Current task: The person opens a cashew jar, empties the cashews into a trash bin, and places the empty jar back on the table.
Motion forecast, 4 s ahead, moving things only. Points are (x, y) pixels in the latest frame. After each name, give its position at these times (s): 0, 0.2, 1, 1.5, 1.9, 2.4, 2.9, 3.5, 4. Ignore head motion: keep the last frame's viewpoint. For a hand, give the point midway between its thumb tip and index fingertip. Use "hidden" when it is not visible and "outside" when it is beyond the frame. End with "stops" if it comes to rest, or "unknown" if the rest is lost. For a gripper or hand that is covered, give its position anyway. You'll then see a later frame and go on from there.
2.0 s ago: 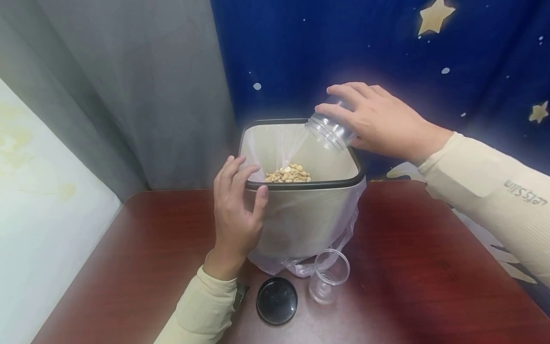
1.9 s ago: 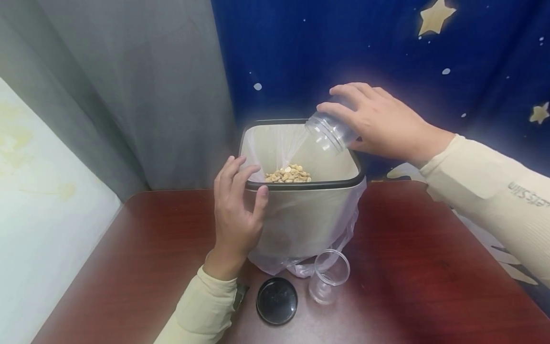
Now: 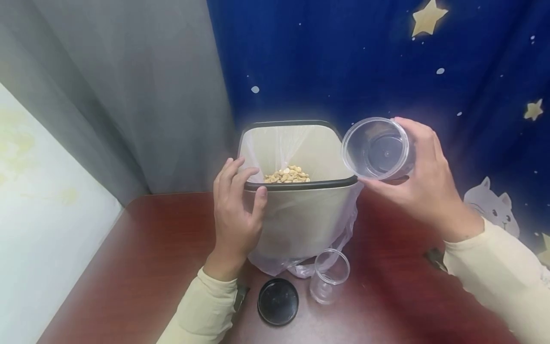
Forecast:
wide clear plastic jar: hidden (386, 154) (397, 178) (387, 199) (386, 208) (378, 225) (367, 236) (361, 248) (359, 258)

